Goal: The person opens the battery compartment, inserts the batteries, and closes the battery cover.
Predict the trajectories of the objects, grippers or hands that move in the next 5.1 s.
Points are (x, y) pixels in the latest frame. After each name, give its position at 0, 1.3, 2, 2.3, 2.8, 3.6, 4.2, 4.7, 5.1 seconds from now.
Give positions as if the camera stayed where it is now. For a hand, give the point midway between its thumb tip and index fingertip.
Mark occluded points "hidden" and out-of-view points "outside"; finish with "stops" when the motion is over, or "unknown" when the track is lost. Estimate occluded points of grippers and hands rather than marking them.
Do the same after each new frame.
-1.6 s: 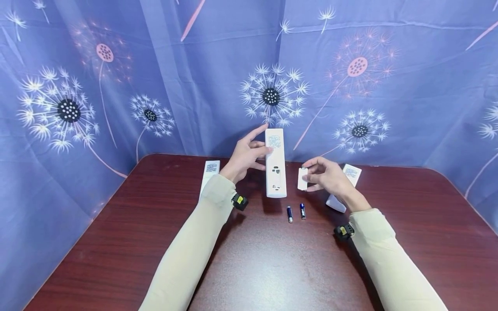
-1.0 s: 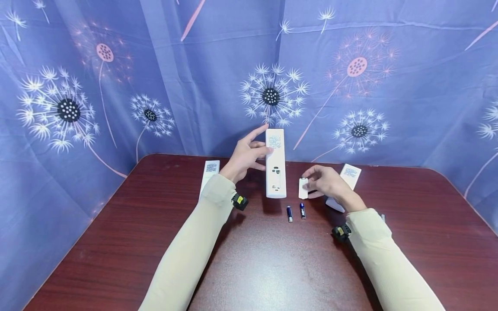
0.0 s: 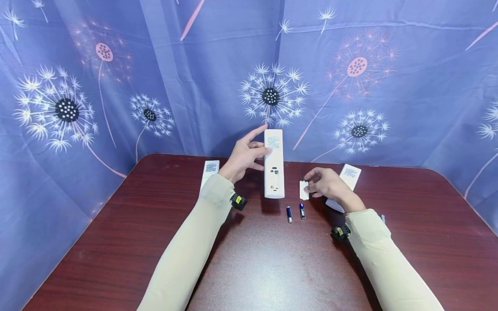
blue and silver battery: (289, 213) (289, 213) (289, 213) (290, 212) (289, 213) (292, 191) (296, 174) (284, 175) (278, 179)
left hand: (272, 137) (261, 136) (262, 136) (262, 136) (262, 136) (262, 136) (262, 136) (266, 135) (266, 134)
right hand: (308, 186) (295, 201) (289, 213) (289, 214) (289, 215) (294, 192) (297, 176) (287, 178) (281, 182)

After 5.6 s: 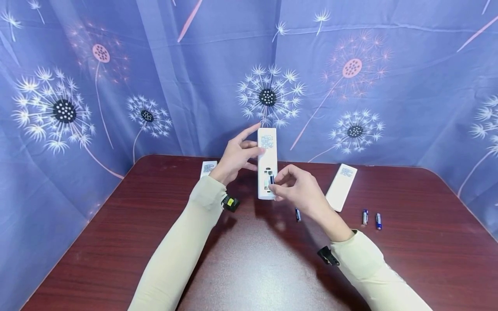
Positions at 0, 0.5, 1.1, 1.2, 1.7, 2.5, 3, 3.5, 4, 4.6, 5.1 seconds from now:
right hand: (276, 186) (276, 185) (273, 173) (274, 171) (276, 169) (278, 167) (278, 166) (280, 165) (291, 163) (295, 185) (298, 206)

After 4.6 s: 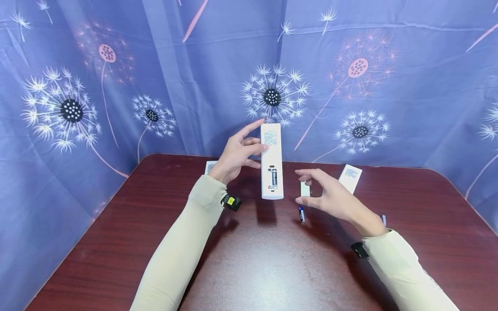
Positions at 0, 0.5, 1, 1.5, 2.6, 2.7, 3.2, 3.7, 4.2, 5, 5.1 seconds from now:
blue and silver battery: (302, 214) (302, 214) (302, 212) (302, 213) (305, 208) (305, 207) (305, 196) (303, 175) (289, 172) (275, 180) (274, 180)
right hand: (300, 186) (302, 207) (302, 214) (303, 215) (307, 210) (307, 208) (308, 195) (305, 174) (292, 168) (278, 175) (279, 176)

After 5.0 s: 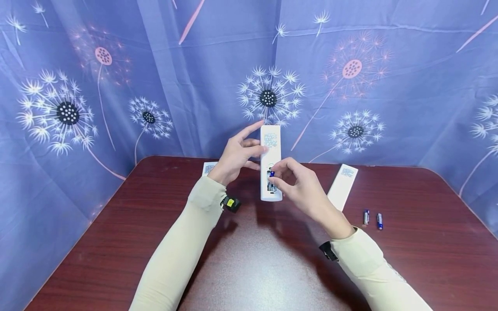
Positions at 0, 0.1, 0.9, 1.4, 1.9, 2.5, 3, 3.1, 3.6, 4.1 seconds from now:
right hand: (275, 176) (275, 176) (281, 158) (283, 154) (282, 155) (282, 157) (283, 156) (283, 156) (289, 151) (300, 152)

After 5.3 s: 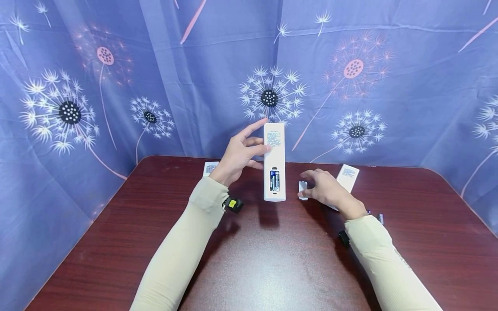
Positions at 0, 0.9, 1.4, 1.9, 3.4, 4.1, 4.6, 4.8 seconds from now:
white battery cover: (303, 190) (303, 190) (305, 188) (304, 182) (289, 170) (280, 173) (278, 174) (276, 176)
right hand: (303, 185) (303, 190) (305, 185) (304, 179) (290, 165) (282, 167) (281, 168) (280, 171)

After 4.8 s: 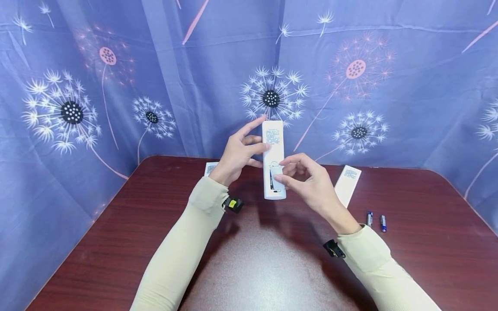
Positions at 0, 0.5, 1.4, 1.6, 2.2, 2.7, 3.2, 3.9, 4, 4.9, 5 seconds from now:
white remote control: (274, 160) (273, 160) (276, 161) (278, 161) (280, 163) (280, 163) (280, 163) (283, 161) (283, 162) (282, 174) (283, 175)
white battery cover: (277, 177) (275, 179) (276, 181) (278, 181) (280, 183) (280, 183) (280, 183) (282, 182) (283, 183) (282, 190) (283, 192)
left hand: (270, 131) (270, 131) (273, 132) (275, 133) (278, 133) (278, 133) (279, 133) (278, 134) (278, 134) (278, 150) (279, 151)
right hand: (281, 172) (278, 173) (284, 160) (287, 156) (287, 156) (287, 156) (288, 156) (292, 153) (292, 153) (289, 164) (289, 166)

